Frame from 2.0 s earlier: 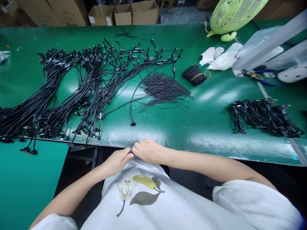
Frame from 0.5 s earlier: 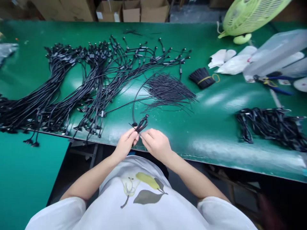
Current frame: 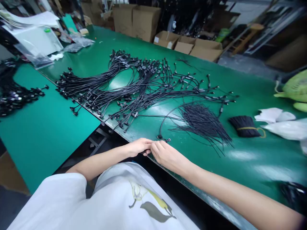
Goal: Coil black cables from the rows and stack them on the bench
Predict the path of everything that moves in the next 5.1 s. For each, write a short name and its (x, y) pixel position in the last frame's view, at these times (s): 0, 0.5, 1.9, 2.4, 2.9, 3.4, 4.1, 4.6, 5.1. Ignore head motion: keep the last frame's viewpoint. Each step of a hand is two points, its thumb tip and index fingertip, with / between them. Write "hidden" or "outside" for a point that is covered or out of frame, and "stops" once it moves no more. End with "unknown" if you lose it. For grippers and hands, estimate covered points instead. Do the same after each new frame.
black cable: (154, 144) (148, 129) (147, 130) (149, 132) (151, 132) (180, 163) outside hidden hidden
black cable: (157, 116) (157, 116) (157, 116) (157, 116) (157, 116) (157, 116) (157, 116) (170, 109) (188, 93)
black twist tie: (152, 146) (149, 130) hidden hidden hidden hidden hidden hidden hidden
left hand: (157, 147)/(153, 150) (146, 119)/(154, 127) (148, 125)/(152, 127) (151, 127)/(152, 131) (155, 128)/(157, 134) (178, 162)/(171, 169) (151, 115)/(151, 108) (156, 109)/(155, 108) (162, 108)/(161, 112)
right hand: (156, 151)/(154, 151) (152, 131)/(153, 137) (148, 145)/(150, 137) (145, 145)/(149, 143) (148, 145)/(151, 141) (190, 143)/(182, 142) (294, 189)/(301, 185) (195, 119)/(190, 116) (231, 75)/(223, 77)

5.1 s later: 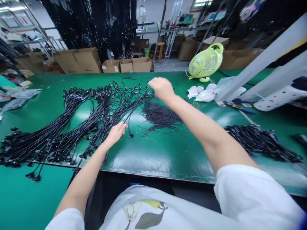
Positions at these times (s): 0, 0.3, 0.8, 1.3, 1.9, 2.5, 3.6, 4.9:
black cable: (137, 104) (140, 91) (140, 135) (124, 137) (117, 139) (132, 146) (132, 152) (147, 162)
left hand: (124, 125)/(126, 128) (103, 127)/(106, 129) (126, 151)/(130, 155) (108, 145)/(114, 142) (93, 150)/(100, 142) (131, 159)/(134, 159) (126, 154)/(127, 167) (150, 167)/(155, 174)
right hand: (151, 86)/(149, 87) (172, 79)/(171, 81) (148, 130)/(152, 127) (160, 129)/(156, 128) (159, 130)/(157, 129) (134, 159)/(138, 158) (139, 140)/(140, 151) (143, 148)/(139, 150)

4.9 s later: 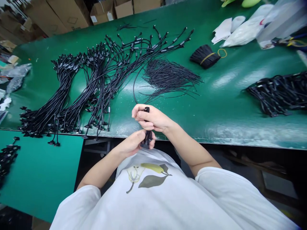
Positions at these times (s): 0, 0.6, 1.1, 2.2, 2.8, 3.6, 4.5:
black cable: (147, 128) (123, 114) (121, 114) (144, 124) (146, 149) (150, 137) (136, 112)
left hand: (146, 132)/(154, 137) (123, 110)/(126, 114) (123, 112)/(126, 115) (143, 125)/(150, 130) (150, 144)/(147, 152) (153, 135)/(148, 141) (137, 114)/(138, 121)
right hand: (137, 113)/(135, 116) (132, 127)/(129, 119) (131, 118)/(132, 119) (143, 105)/(140, 108) (150, 145)/(146, 140) (155, 134)/(157, 135) (178, 60)/(176, 62)

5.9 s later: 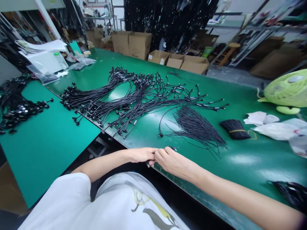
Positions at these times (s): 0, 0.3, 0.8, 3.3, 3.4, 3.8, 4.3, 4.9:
black cable: (158, 157) (159, 138) (151, 145) hidden (298, 184) hidden hidden hidden
black cable: (169, 111) (169, 111) (169, 111) (169, 111) (169, 111) (170, 116) (161, 116) (166, 112)
black twist tie: (155, 155) (160, 138) (151, 146) hidden hidden hidden hidden hidden
left hand: (159, 161)/(163, 160) (159, 142)/(165, 136) (158, 147)/(158, 149) (151, 134)/(152, 131) (143, 122)/(142, 116) (161, 139)/(161, 134) (145, 127)/(144, 128) (137, 118)/(135, 122)
right hand: (162, 159)/(162, 159) (160, 141)/(160, 147) (157, 147)/(156, 150) unknown

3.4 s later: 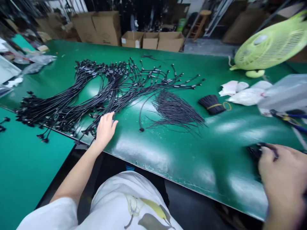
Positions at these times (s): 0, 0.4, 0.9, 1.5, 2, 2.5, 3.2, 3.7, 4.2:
black cable: (148, 98) (150, 105) (141, 107) (144, 103) (140, 145) (122, 127) (131, 140) (135, 139) (134, 151)
left hand: (118, 122)/(117, 115) (142, 135)/(141, 130) (116, 130)/(118, 130) (101, 124)/(102, 128) (126, 157)/(133, 158) (106, 130)/(111, 126) (133, 156)/(138, 156) (133, 146)/(135, 155) (143, 163)/(145, 159)
right hand: (255, 143)/(247, 129) (142, 123)/(140, 121) (170, 71)/(176, 76) (186, 114)/(187, 113) (165, 140)/(165, 137) (166, 151)/(166, 151) (144, 168)/(148, 169) (151, 138)/(147, 144) (147, 149)/(137, 149)

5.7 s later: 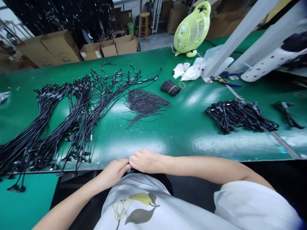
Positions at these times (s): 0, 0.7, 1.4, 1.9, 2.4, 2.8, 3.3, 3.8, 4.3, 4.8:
black cable: (130, 168) (118, 144) (128, 142) (122, 154) (124, 157) (114, 151) (119, 148) (122, 145) (130, 147) (216, 113)
black twist tie: hidden (156, 102) (132, 137) (120, 153) (120, 156) (113, 148) (119, 148) (121, 147) hidden hidden
left hand: (132, 165)/(128, 173) (119, 145)/(120, 153) (125, 147)/(129, 141) (124, 154)/(124, 157) (126, 161)/(126, 157) (106, 151)/(118, 151) (107, 152)/(115, 167) (119, 151)/(124, 145) (132, 149)/(132, 149) (133, 156)/(138, 154)
right hand: (134, 162)/(137, 163) (157, 102)/(157, 102) (135, 134)/(136, 136) (122, 158)/(123, 156) (124, 154)/(128, 157) (117, 144)/(121, 150) (121, 148)/(124, 151) (118, 152)/(124, 157) (129, 150)/(130, 148) (210, 111)/(208, 121)

